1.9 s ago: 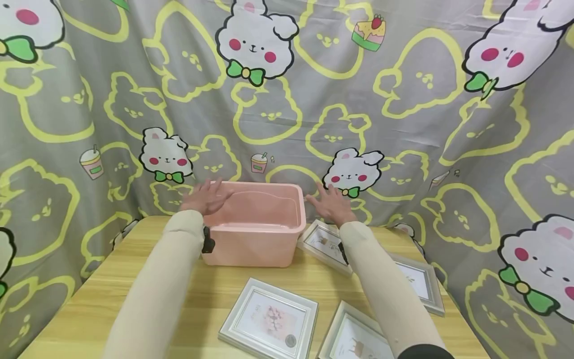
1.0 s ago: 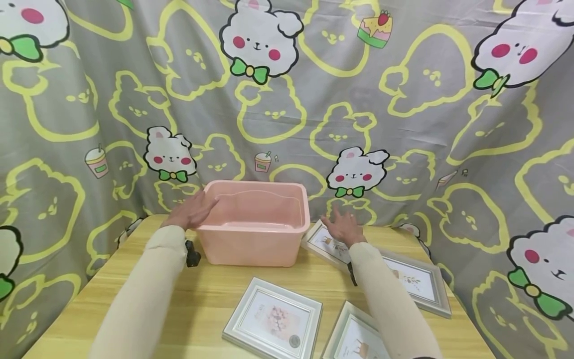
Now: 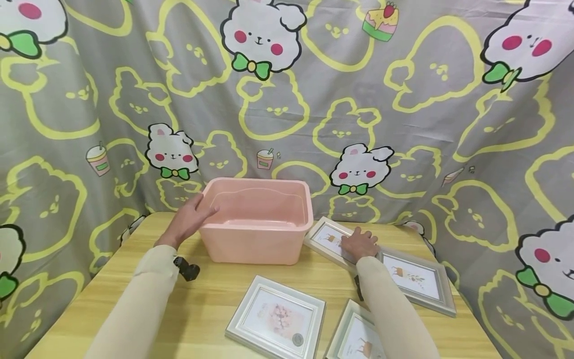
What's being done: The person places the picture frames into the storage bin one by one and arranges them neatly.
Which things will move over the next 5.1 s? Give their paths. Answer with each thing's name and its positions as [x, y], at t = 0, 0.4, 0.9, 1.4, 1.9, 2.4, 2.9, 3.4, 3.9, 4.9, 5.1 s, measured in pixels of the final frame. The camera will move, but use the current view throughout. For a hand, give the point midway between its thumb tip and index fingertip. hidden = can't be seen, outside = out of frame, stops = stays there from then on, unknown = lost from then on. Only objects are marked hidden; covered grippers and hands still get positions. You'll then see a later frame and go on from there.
cream picture frame with deer print: [336, 243] [336, 243] [336, 243] [336, 242] [336, 241] [336, 241] [338, 240] [339, 236] [338, 231] stops
left hand: [211, 199] [206, 205] [202, 209] [201, 213] [200, 213] [199, 214] [196, 217] stops
right hand: [353, 235] [359, 242] [362, 246] [361, 252] [361, 247] [364, 246] [367, 240] [370, 231] [368, 220] [364, 214] [363, 211]

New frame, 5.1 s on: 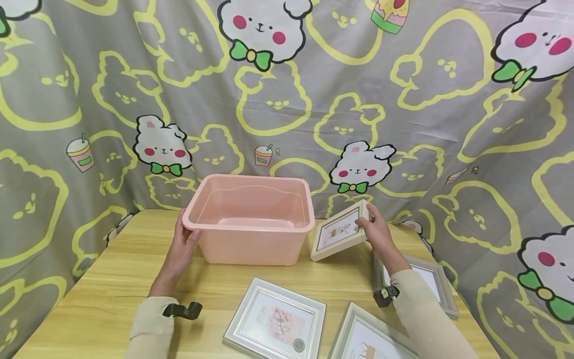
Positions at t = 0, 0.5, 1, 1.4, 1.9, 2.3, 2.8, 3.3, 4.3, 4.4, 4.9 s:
cream picture frame with deer print: [340, 230] [340, 230] [341, 231] [343, 230] [342, 225] [343, 221] [344, 218] [344, 213] [347, 204] [347, 203] [350, 195]
right hand: [365, 212] [364, 210] [360, 210] [359, 207] [360, 201] [362, 197] [365, 194] [366, 189] [372, 181] [373, 180] [379, 173]

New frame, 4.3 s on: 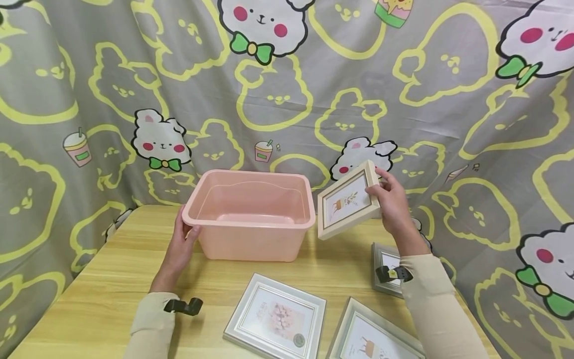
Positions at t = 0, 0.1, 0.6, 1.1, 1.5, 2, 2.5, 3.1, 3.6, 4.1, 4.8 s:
cream picture frame with deer print: [348, 200] [348, 200] [351, 192] [350, 188] [352, 184] [355, 179] [350, 178] [338, 180] [330, 185] [329, 186] [325, 185]
right hand: [373, 178] [375, 176] [381, 170] [379, 166] [384, 162] [388, 159] [385, 159] [372, 161] [362, 165] [360, 166] [352, 163]

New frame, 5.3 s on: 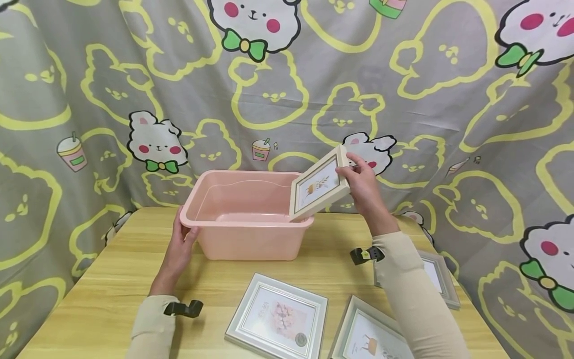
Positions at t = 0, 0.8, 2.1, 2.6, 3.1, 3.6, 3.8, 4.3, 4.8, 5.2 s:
cream picture frame with deer print: [319, 184] [312, 188] [304, 195] [301, 198] [300, 201] [298, 202] stops
right hand: [343, 159] [331, 163] [315, 172] [309, 177] [307, 182] [304, 185] [304, 186] [302, 188] [302, 191] [302, 194]

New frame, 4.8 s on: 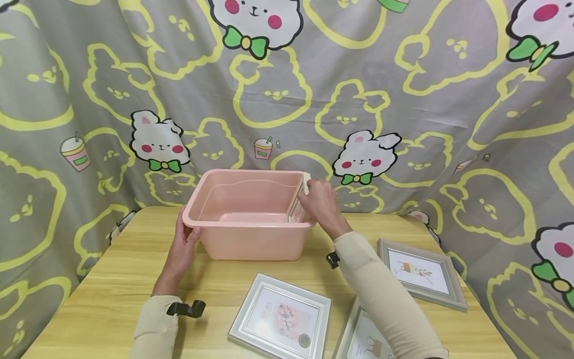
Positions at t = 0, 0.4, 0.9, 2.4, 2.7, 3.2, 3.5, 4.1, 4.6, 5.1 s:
right hand: [305, 191] [305, 193] [305, 193] [342, 206] [360, 217] [369, 222] [376, 226] [396, 234] [409, 243] [418, 249]

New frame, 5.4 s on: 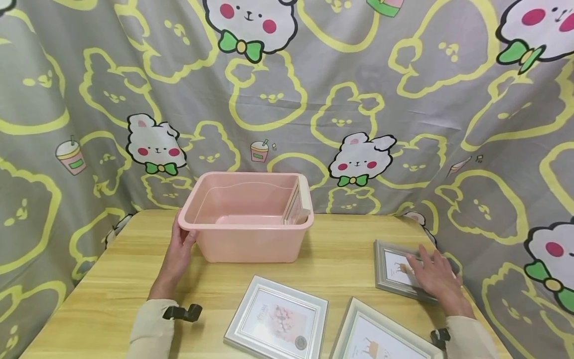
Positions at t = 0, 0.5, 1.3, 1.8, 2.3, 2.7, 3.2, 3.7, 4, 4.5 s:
right hand: [420, 253] [427, 255] [449, 286] unknown

